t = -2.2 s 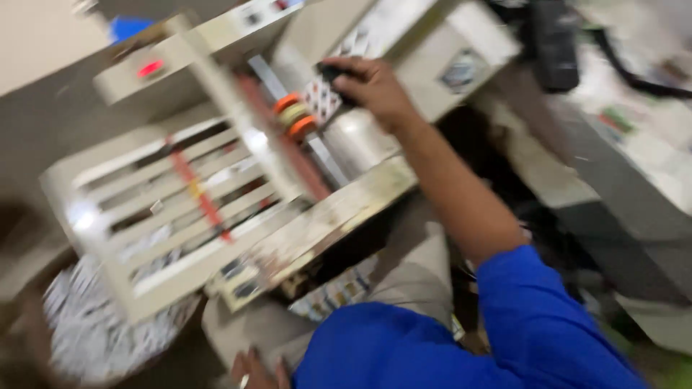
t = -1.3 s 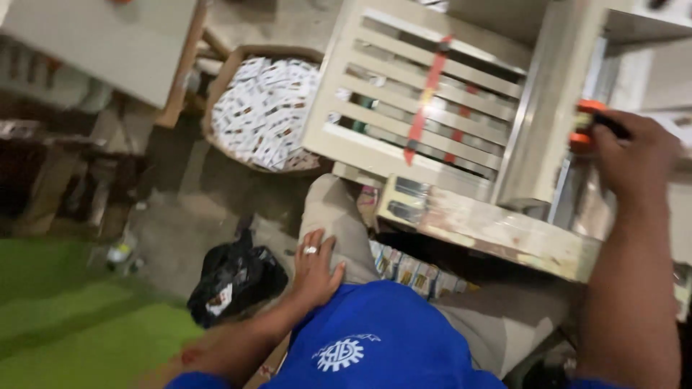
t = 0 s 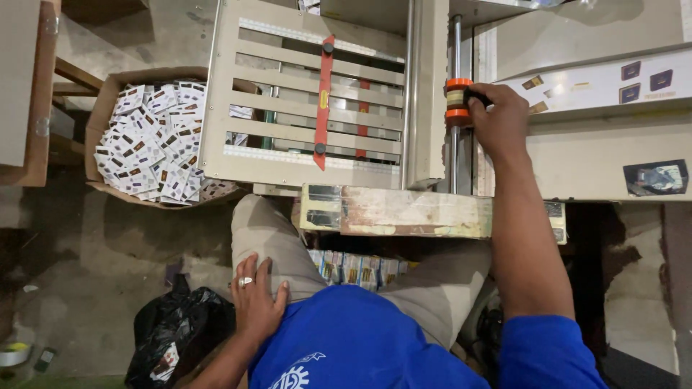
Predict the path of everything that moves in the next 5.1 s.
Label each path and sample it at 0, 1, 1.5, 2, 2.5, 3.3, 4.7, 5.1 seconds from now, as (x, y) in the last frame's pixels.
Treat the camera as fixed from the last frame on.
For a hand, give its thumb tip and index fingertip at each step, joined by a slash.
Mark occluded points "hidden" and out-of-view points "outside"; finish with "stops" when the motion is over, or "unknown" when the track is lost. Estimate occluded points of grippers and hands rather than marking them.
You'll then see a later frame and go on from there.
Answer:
small black handheld tool: (478, 98) (505, 75) (496, 84) (512, 69) (510, 72) (494, 86) (481, 97) (498, 82)
right hand: (476, 103)/(474, 89) (504, 89)/(506, 68) (494, 97)/(492, 73) (504, 89)/(518, 59) (511, 84)/(522, 52) (491, 97)/(492, 72) (484, 104)/(476, 88) (499, 93)/(492, 78)

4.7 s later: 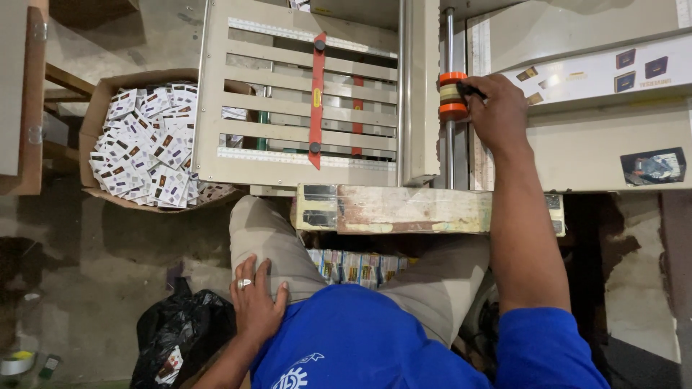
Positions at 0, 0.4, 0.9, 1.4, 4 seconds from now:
small black handheld tool: (470, 92) (487, 77) (471, 91) (470, 94) (458, 88)
left hand: (283, 285)/(266, 262) (283, 285)/(266, 263) (284, 286)/(267, 263) (284, 286)/(267, 263) (342, 212)/(343, 184)
right hand: (473, 99)/(466, 83) (488, 88)/(481, 72) (477, 98)/(469, 84) (475, 97)/(467, 88) (463, 98)/(459, 86)

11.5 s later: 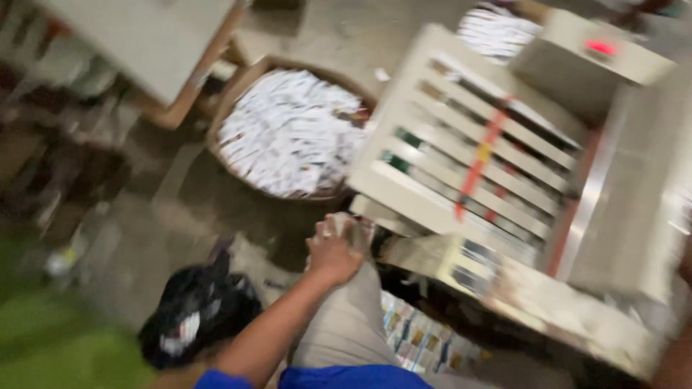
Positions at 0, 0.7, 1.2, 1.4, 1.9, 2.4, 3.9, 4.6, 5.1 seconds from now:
left hand: (357, 257)/(344, 225) (403, 215)/(401, 182) (667, 163)/(689, 118) (670, 163)/outside (682, 168)/outside (689, 169)/outside (676, 173)/(687, 153) (687, 169)/outside outside
right hand: (673, 213)/(679, 196) (634, 197)/(630, 185) (629, 187)/(626, 175) (629, 187)/(628, 174) (630, 192)/(629, 176) (632, 195)/(634, 178) (636, 202)/(638, 183) (632, 188)/(635, 174) (632, 187)/(631, 174)

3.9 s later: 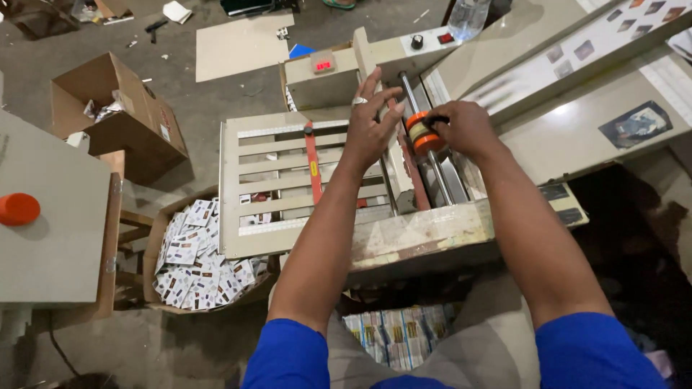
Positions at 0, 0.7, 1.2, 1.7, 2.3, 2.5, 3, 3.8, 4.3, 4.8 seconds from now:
small black handheld tool: (436, 120) (433, 116) (429, 116) (430, 117) (424, 118) (421, 117) (420, 118) (421, 118) (424, 119) (430, 121)
right hand: (439, 130)/(430, 119) (434, 123)/(429, 114) (433, 123)/(426, 116) (432, 122)/(425, 114) (428, 122)/(422, 117) (423, 123)/(417, 117) (422, 123)/(416, 117) (424, 123)/(419, 117) (426, 125)/(421, 118) (437, 130)/(426, 118)

